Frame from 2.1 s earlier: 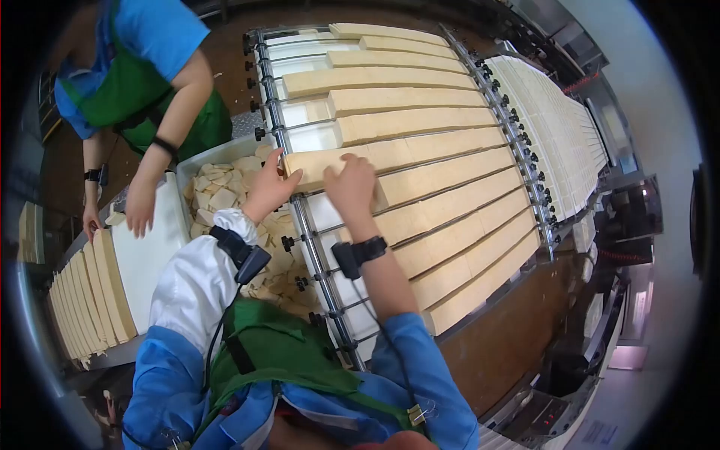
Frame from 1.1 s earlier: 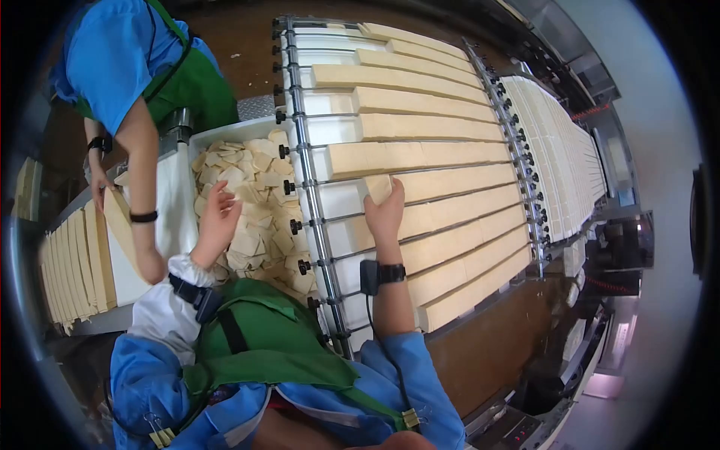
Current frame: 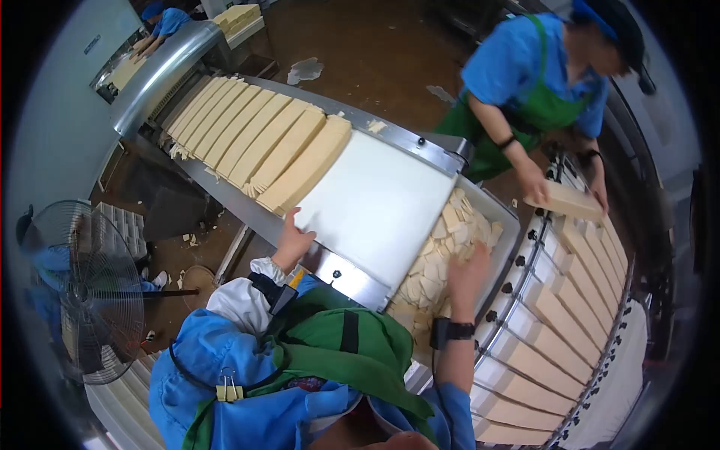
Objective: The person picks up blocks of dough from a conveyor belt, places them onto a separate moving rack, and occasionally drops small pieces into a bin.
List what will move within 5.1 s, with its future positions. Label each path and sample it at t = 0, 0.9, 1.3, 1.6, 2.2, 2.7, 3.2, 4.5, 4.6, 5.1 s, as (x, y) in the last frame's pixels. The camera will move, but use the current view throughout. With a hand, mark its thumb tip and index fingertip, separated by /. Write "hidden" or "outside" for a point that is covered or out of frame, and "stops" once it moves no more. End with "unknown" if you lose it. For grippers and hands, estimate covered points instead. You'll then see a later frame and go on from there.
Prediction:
long dough block: (309, 166) (292, 151) (322, 173) (337, 184) (363, 206) (435, 328) (517, 419) outside stops
short dough stack: hidden hidden hidden hidden hidden hidden hidden hidden (440, 430) (459, 430)
left hand: (315, 234)/(300, 211) (278, 211)/(273, 189) (297, 220)/(297, 193) (306, 225)/(306, 190) (323, 228)/(325, 197) (366, 236)/(371, 207) (420, 295)/(442, 270) (437, 425)/(445, 404) (434, 422)/(443, 403) (435, 418)/(461, 407)
right hand: (456, 256)/(478, 241) (315, 135)/(333, 120) (360, 164)/(389, 161) (376, 214)/(396, 187) (395, 232)/(401, 210) (427, 351)/(447, 348) (465, 406)/(490, 418) (438, 436)/(444, 439) (434, 434)/(443, 437) (450, 431)/(474, 433)

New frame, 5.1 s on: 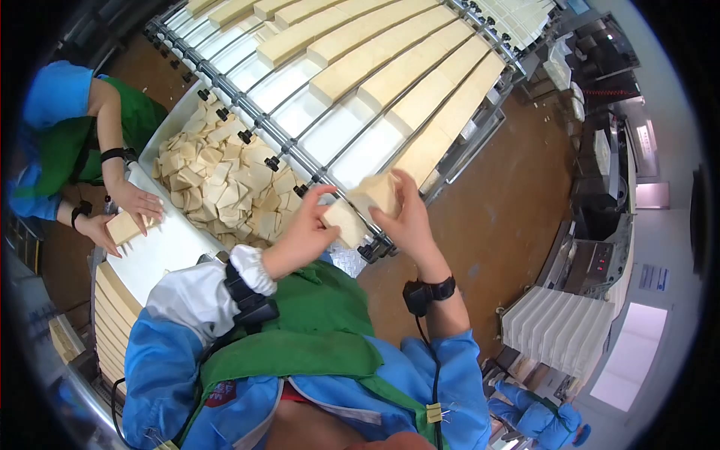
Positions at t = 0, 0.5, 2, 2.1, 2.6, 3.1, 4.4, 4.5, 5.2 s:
short dough stack: (377, 193) (384, 130) hidden hidden hidden hidden hidden hidden hidden
thin dough scrap: (343, 223) (247, 218) hidden (171, 264) (170, 267) hidden hidden hidden hidden
long dough block: hidden (125, 296) (125, 296) (125, 296) (125, 296) (130, 303) (163, 181) (191, 150) (263, 78)
left hand: (336, 230)/(334, 190) (240, 226)/(228, 195) unknown
right hand: (372, 208)/(394, 168) (381, 143)/(400, 108) unknown

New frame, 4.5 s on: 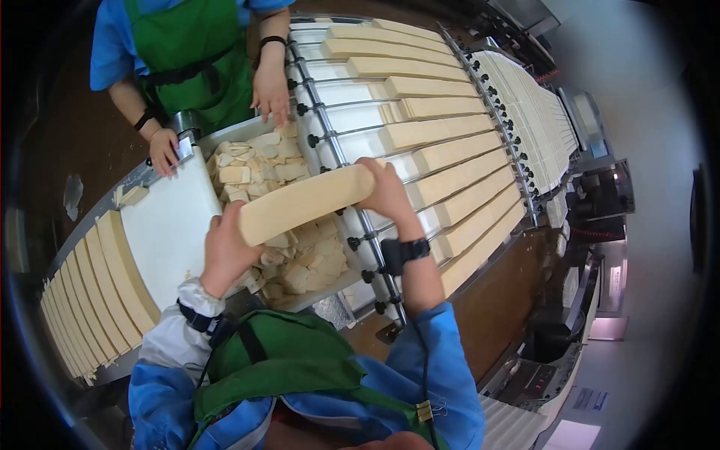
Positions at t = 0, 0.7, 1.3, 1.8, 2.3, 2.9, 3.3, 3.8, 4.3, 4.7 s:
long dough block: (306, 202) (378, 170) (407, 168) stops
short dough stack: hidden hidden (355, 178) (384, 216) (408, 200) hidden hidden hidden hidden hidden
thin dough scrap: hidden hidden (329, 187) (269, 261) hidden hidden hidden hidden hidden hidden
long dough block: hidden hidden hidden (127, 282) (127, 282) (127, 282) (128, 289) (129, 286) (173, 275) (278, 262)
left hand: (256, 241)/(244, 203) (358, 180)/(326, 159) (322, 190)/(313, 161) (248, 240)/(224, 214) (258, 266)/(244, 243) (176, 330)/(153, 326) (160, 334)/(145, 323) (160, 328)/(143, 314) (169, 312)/(148, 289) (233, 298)/(218, 262)
right hand: (356, 199)/(357, 164) (380, 180)/(390, 175) (344, 188)/(369, 159) (387, 227)/(397, 194) (394, 200)/(428, 184) (201, 240)/(194, 217) (107, 254)/(100, 228) (109, 244)/(108, 218) (203, 265)/(187, 222) (329, 257)/(327, 225)

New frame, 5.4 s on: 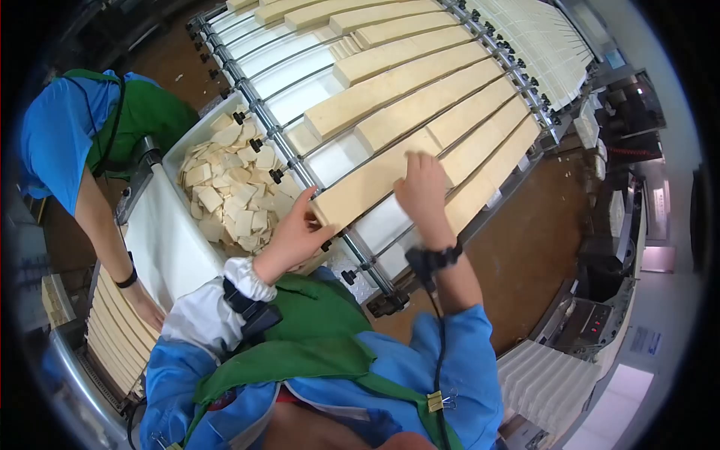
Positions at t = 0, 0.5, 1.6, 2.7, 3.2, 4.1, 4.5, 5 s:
short dough stack: hidden (339, 205) (367, 245) (427, 234) hidden hidden hidden hidden
thin dough scrap: hidden (317, 215) (200, 232) hidden hidden hidden hidden hidden
long dough block: hidden hidden hidden hidden (107, 325) (120, 324) (117, 322) (120, 300)
left hand: (334, 230)/(316, 189) (325, 219)/(311, 188) (207, 236)/(187, 215) (231, 250)/(223, 231) (170, 275)/(162, 265) (159, 338)/(150, 336) (156, 336)/(153, 334) (158, 329)/(143, 314)
right hand: (402, 176)/(405, 154) (342, 220)/(359, 202) (362, 261)/(379, 229) (407, 248)/(439, 217) (361, 226)/(367, 183) (113, 289)/(103, 269) (108, 283)/(100, 264) (138, 255)/(145, 221)

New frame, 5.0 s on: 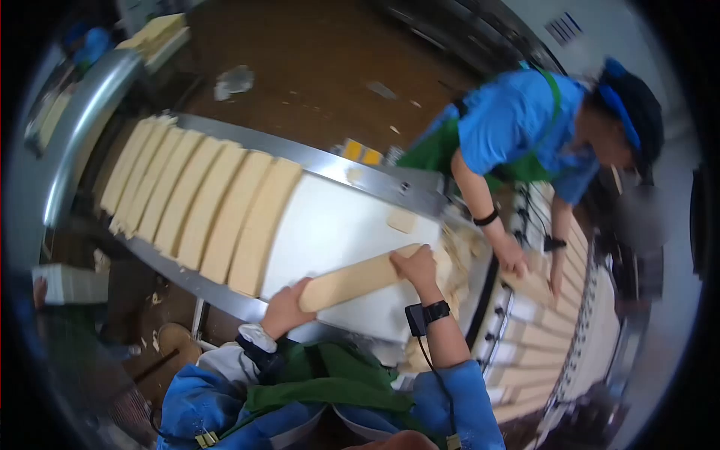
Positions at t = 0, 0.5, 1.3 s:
long dough block: (358, 278) (421, 320) (517, 410)
left hand: (314, 316)/(307, 280) (347, 315)/(352, 287) (480, 422)/(487, 402)
right hand: (387, 257)/(417, 247) (435, 323)/(443, 302) (507, 396)/(512, 390)

